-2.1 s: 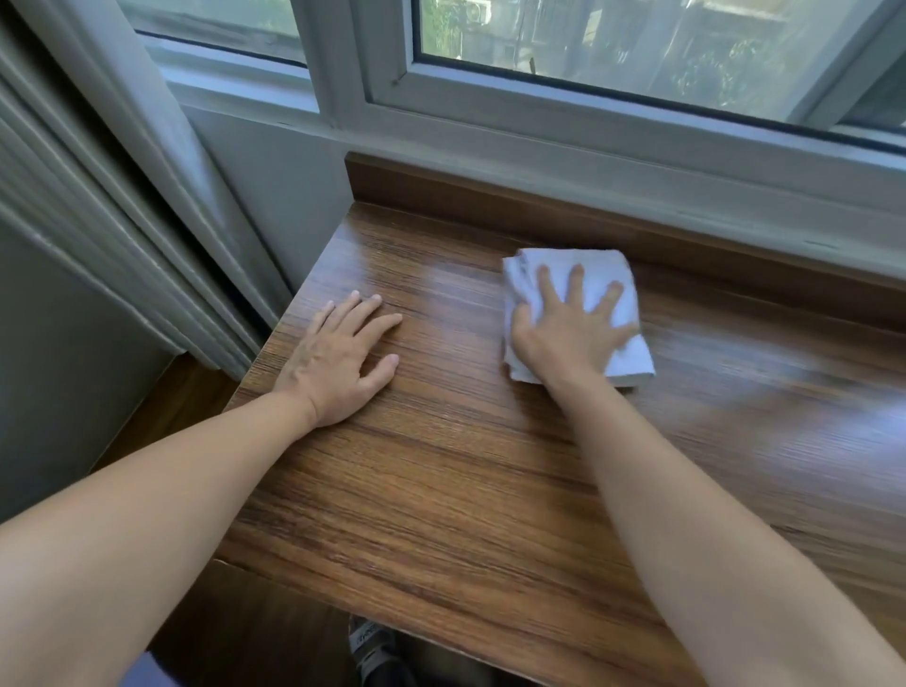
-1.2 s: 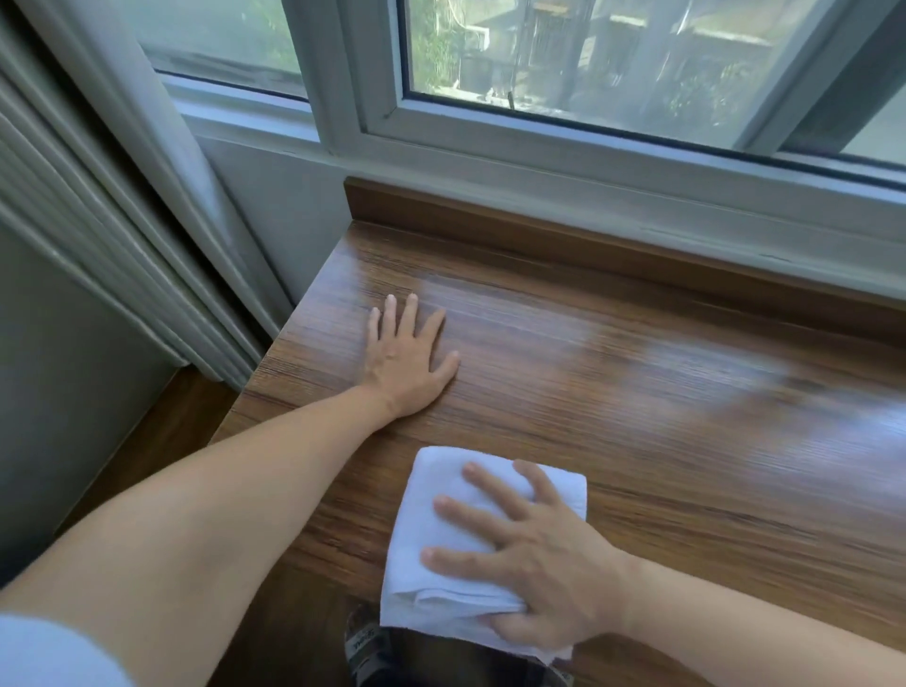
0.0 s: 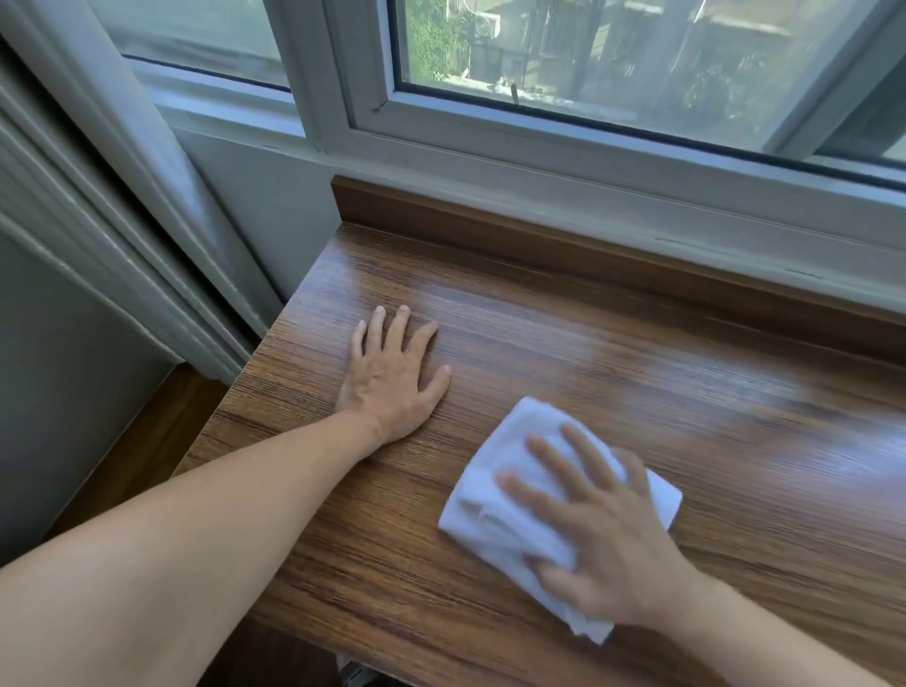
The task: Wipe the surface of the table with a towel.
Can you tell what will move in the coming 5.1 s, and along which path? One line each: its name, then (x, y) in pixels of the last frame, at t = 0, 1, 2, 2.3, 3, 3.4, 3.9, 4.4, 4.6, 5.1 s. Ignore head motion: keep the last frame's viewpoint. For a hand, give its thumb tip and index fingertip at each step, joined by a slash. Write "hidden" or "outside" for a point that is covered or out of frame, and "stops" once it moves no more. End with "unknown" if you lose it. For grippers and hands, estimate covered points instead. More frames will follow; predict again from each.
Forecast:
folded white towel: (558, 513) (560, 616) (590, 482) (592, 624) (633, 367) (647, 478) (625, 659) (704, 381) (686, 371) (640, 602)
left hand: (446, 366)/(430, 320) (446, 367)/(431, 322) (448, 365)/(431, 322) (474, 374)/(482, 334) (522, 390)/(497, 343) (540, 406)/(502, 346) (539, 418)/(528, 370) (545, 419)/(534, 364) (533, 406)/(523, 357) (517, 403)/(517, 370)
right hand: (538, 568)/(505, 486) outside/(498, 605) (548, 530)/(527, 458) outside/(522, 634) (579, 369)/(593, 319) (597, 515)/(582, 444) outside/(559, 652) (659, 378)/(671, 331) (633, 368)/(647, 322) (634, 675)/(576, 593)

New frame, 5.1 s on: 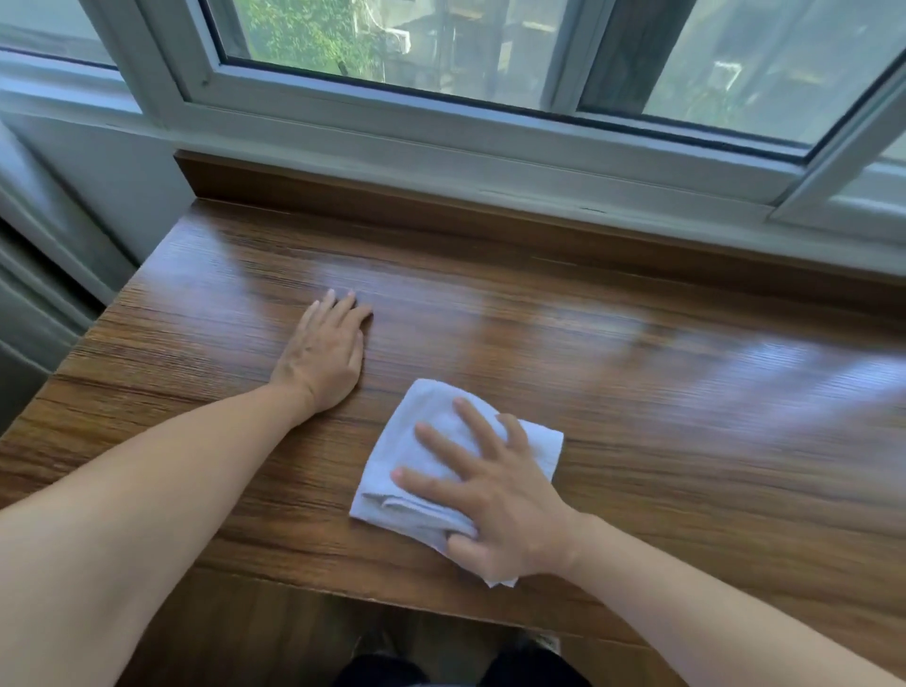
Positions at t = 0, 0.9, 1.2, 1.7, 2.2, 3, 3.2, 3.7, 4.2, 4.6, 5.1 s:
folded white towel: (457, 477) (499, 292) (489, 361) (498, 489) (538, 299) (487, 292) (462, 311) (480, 334) (471, 515) (621, 375) (580, 311)
left hand: (355, 334)/(364, 312) (365, 338)/(364, 311) (384, 347)/(367, 312) (385, 346)/(367, 309) (382, 346)/(365, 308) (382, 344)/(366, 308) (366, 331)/(366, 307) (357, 331)/(363, 309) (381, 350)/(371, 331) (455, 353)/(443, 312) (459, 356)/(445, 319)
right hand: (453, 536)/(402, 478) (455, 297)/(468, 261) (454, 402)/(443, 352) (503, 534)/(449, 490) (497, 300)/(510, 268) (440, 289)/(460, 257) (436, 330)/(426, 291) (437, 342)/(452, 301) (458, 574)/(421, 509) (577, 375)/(589, 336) (550, 317)/(553, 284)

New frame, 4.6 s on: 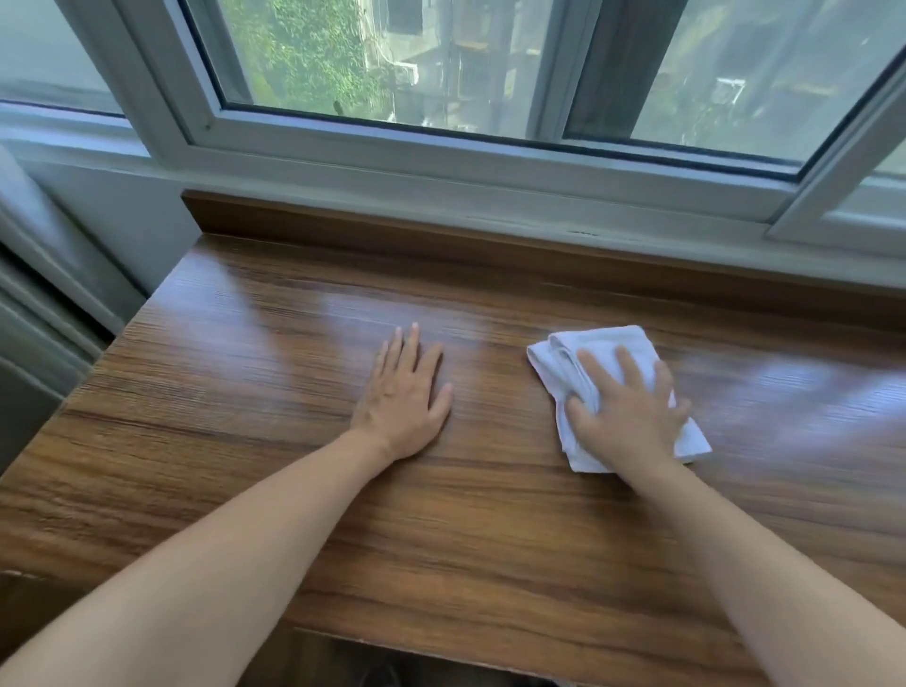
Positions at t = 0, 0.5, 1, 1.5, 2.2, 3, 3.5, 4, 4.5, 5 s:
folded white towel: (617, 399) (574, 335) (576, 338) (585, 339) (557, 373) (533, 540) (566, 329) (531, 534) (580, 582) (647, 346)
left hand: (448, 380)/(436, 339) (451, 383)/(438, 346) (450, 383)/(438, 347) (451, 384)/(440, 347) (445, 383)/(433, 346) (445, 385)/(435, 350) (446, 383)/(433, 343) (444, 381)/(432, 347) (480, 392)/(468, 357) (505, 397)/(492, 353)
right hand: (572, 400)/(584, 360) (544, 341)/(548, 308) (550, 354)/(543, 316) (556, 350)/(555, 312) (535, 407)/(512, 358) (535, 594)/(482, 546) (529, 340)/(526, 299) (534, 607)/(473, 540) (560, 664)/(521, 572) (605, 331)/(627, 305)

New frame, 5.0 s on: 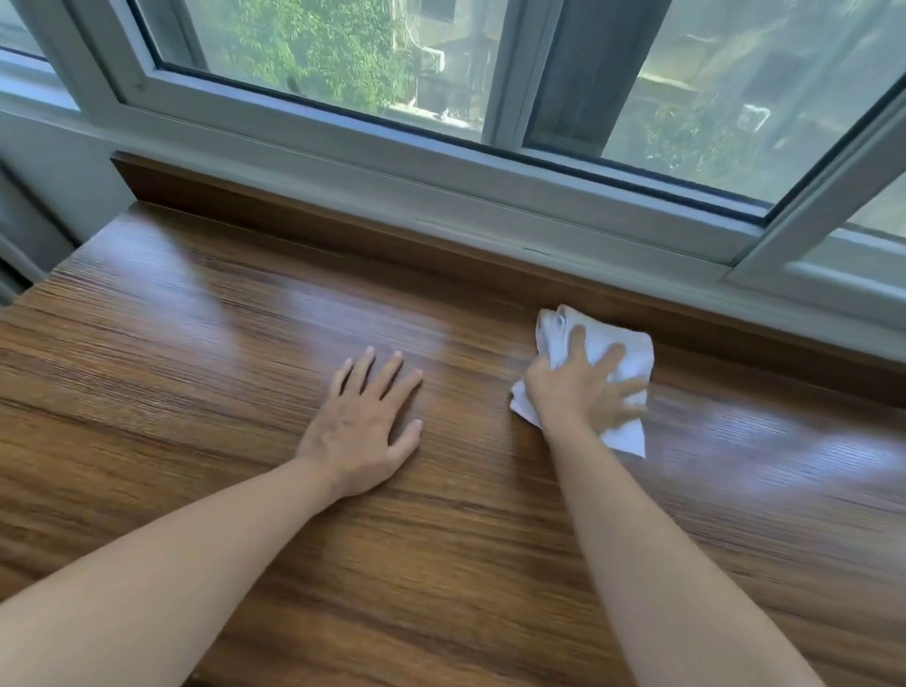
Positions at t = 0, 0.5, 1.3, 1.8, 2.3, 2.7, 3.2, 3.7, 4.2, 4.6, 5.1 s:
folded white towel: (587, 380) (547, 374) (512, 529) (470, 663) (477, 527) (550, 510) (542, 377) (573, 373) (545, 518) (569, 677) (671, 396)
left hand: (418, 419)/(418, 369) (415, 420)/(414, 372) (407, 417)/(412, 376) (407, 418)/(412, 379) (406, 419)/(410, 377) (408, 418)/(413, 376) (410, 416)/(414, 372) (409, 419)/(415, 375) (413, 418)/(413, 373) (535, 405)/(520, 359) (535, 398)/(518, 354)
right hand: (545, 359)/(575, 333) (503, 379)/(516, 336) (514, 571)/(462, 523) outside (461, 594)/(427, 516) (543, 556)/(507, 492) (507, 387)/(512, 342) (532, 372)/(545, 332) (520, 573)/(495, 498) outside/(514, 682) (629, 373)/(652, 347)

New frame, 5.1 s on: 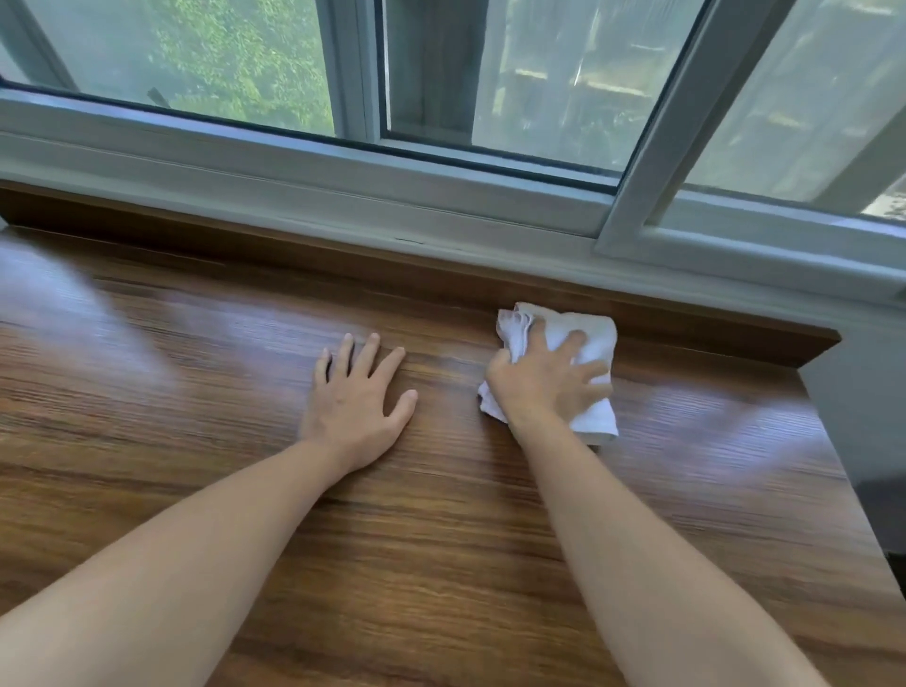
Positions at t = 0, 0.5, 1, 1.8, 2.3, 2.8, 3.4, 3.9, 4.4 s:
folded white towel: (555, 373) (500, 378) (521, 389) (467, 498) (418, 672) (524, 394) (572, 576) (530, 370) (514, 408)
left hand: (411, 386)/(399, 344) (407, 385)/(397, 345) (375, 385)/(388, 344) (369, 390)/(385, 342) (412, 388)/(399, 349) (415, 389)/(401, 348) (399, 378)/(401, 347) stops
right hand: (509, 353)/(537, 326) (457, 391)/(465, 343) (504, 408)/(489, 359) (451, 552)/(422, 478) outside/(356, 680) (486, 398)/(496, 349) (550, 630)/(522, 555) (489, 373)/(501, 330) (479, 424)/(480, 375)

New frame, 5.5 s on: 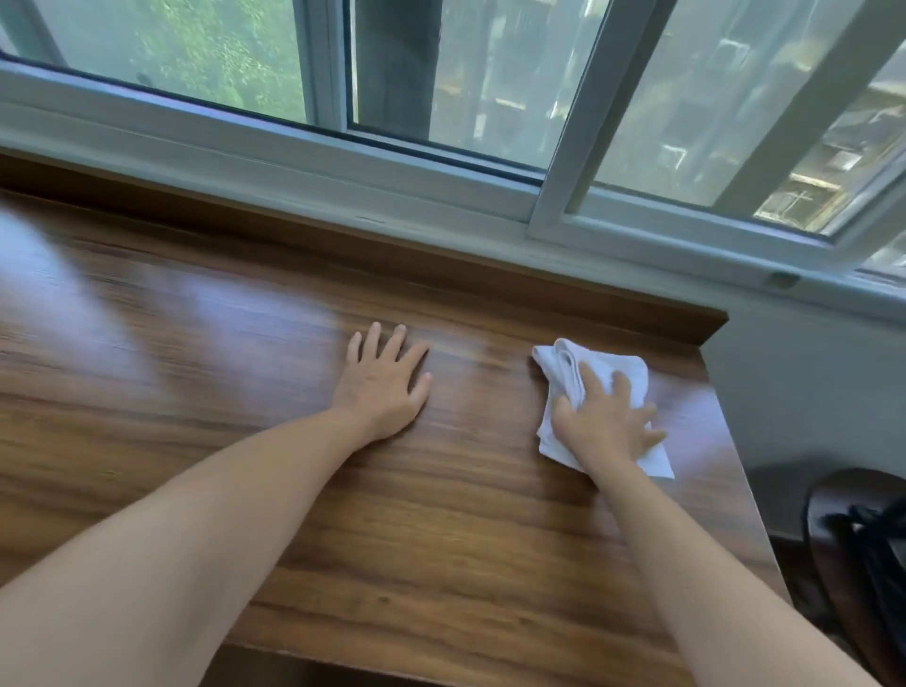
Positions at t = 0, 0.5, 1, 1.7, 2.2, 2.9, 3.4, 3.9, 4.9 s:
folded white towel: (599, 407) (531, 348) (517, 379) (478, 463) (505, 461) (515, 359) (525, 579) (620, 509) (565, 358)
left hand: (427, 371)/(424, 343) (424, 372)/(422, 339) (423, 373)/(417, 340) (423, 378)/(414, 347) (424, 374)/(416, 343) (426, 373)/(419, 339) (427, 373)/(421, 342) (454, 403)/(450, 370) (461, 408)/(456, 362)
right hand: (565, 396)/(581, 369) (506, 357)/(502, 321) (516, 406)/(479, 373) (448, 491)/(428, 453) (470, 493)/(452, 445) (478, 360)/(477, 332) (496, 657)/(470, 586) (580, 487)/(587, 447) (537, 347)/(540, 326)

